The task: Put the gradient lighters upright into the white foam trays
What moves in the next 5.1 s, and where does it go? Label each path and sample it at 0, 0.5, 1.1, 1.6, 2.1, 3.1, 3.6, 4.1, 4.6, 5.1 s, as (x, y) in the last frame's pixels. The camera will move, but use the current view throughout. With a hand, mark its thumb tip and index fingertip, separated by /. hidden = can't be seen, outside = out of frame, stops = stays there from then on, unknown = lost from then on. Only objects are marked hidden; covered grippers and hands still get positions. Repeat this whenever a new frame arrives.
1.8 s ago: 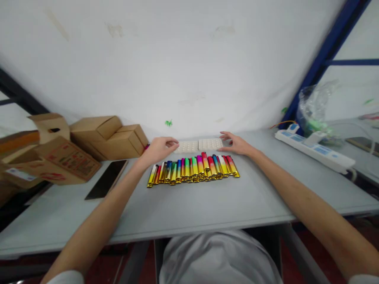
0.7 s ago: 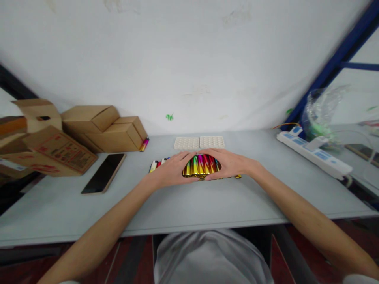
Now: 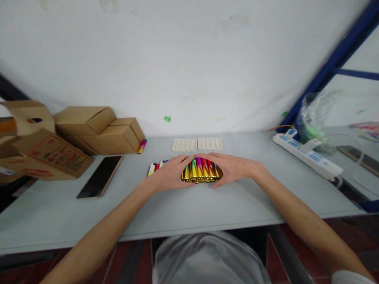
green and gold lighter: hidden hidden hidden hidden (187, 168) (188, 157) (179, 143) (174, 150) (172, 157) (172, 153)
left hand: (194, 185)/(198, 156) (195, 185)/(198, 157) (196, 186)/(199, 158) (197, 185)/(199, 158) (196, 172)/(197, 160) (194, 167)/(194, 152) (185, 151)/(174, 130) (183, 147)/(183, 156) (179, 145)/(175, 161) (182, 150)/(174, 162)
right hand: (214, 190)/(196, 155) (213, 185)/(196, 154) (212, 183)/(196, 156) (212, 189)/(195, 156) (224, 139)/(222, 139) (223, 141)/(221, 138) (218, 150)/(216, 139) stops

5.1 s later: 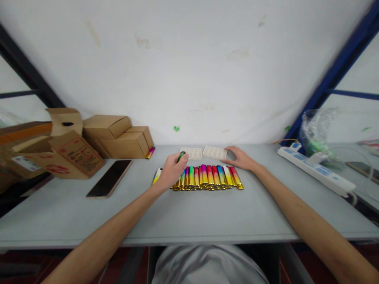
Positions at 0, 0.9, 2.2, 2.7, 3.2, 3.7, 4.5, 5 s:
green and gold lighter: (180, 157) (217, 142) (224, 147) stops
purple and gold lighter: hidden hidden hidden hidden (197, 155) (200, 158) (186, 158) (185, 157)
left hand: (190, 154)/(182, 166) (222, 141)/(221, 141) (218, 149)/(217, 148) (208, 185)/(209, 162) (203, 167)/(205, 156) (206, 164)/(203, 155) (193, 156)/(185, 166) (195, 152)/(189, 163)

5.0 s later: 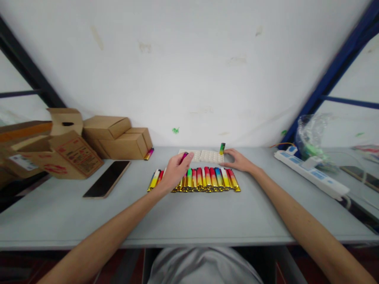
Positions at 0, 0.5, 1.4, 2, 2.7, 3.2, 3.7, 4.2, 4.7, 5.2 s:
purple and gold lighter: (183, 159) (215, 146) (222, 149) stops
red and gold lighter: hidden hidden hidden hidden (199, 162) (194, 156) (184, 159) (183, 161) (192, 157) (221, 151)
left hand: (192, 154)/(187, 165) (219, 146)/(218, 146) (225, 151)/(228, 141) (209, 172)/(213, 157) (203, 174)/(206, 164) (201, 162)/(193, 147) (193, 155)/(191, 163) (189, 158)/(183, 167) (197, 156)/(196, 159) (224, 151)/(222, 147)

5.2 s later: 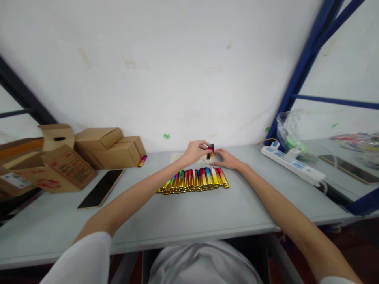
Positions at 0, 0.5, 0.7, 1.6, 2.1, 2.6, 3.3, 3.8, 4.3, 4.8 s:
red and gold lighter: hidden hidden hidden hidden hidden (195, 179) (194, 163) (187, 159) (176, 160) (174, 163)
left hand: (212, 152)/(211, 148) (214, 151)/(212, 147) (214, 151)/(214, 147) (202, 162)/(201, 159) (208, 188)/(208, 168) (206, 187)/(204, 173) (197, 173)/(201, 161) (193, 163)/(190, 155) (184, 156)/(179, 166) (181, 159)/(176, 168)

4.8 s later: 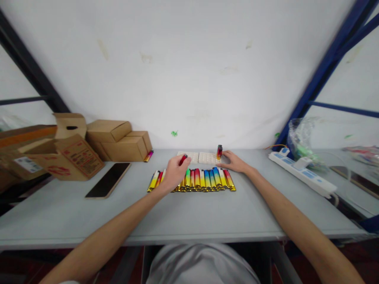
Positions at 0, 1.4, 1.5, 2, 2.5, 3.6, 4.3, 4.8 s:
red and gold lighter: (182, 161) (220, 154) stops
left hand: (190, 157)/(184, 166) (223, 155)/(222, 151) (222, 155)/(221, 150) (220, 157)/(224, 146) (212, 170)/(209, 159) (190, 159)/(184, 147) (187, 154)/(181, 167) (184, 154)/(181, 166)

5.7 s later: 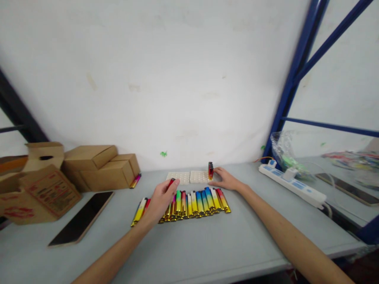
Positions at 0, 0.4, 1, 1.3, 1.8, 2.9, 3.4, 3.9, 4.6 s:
red and gold lighter: (170, 185) (167, 187) (170, 188) (182, 177) (209, 172) (212, 176) stops
green and gold lighter: (178, 200) (178, 200) (178, 200) (178, 200) (178, 200) (178, 200) (183, 179) (184, 181) (178, 192)
left hand: (179, 180)/(173, 194) (175, 181)/(169, 194) (180, 183)/(174, 194) (188, 176)/(187, 179) (213, 173)/(212, 169) (185, 213)/(187, 189) (187, 192)/(189, 176) (190, 189)/(187, 174) (187, 188)/(178, 201)

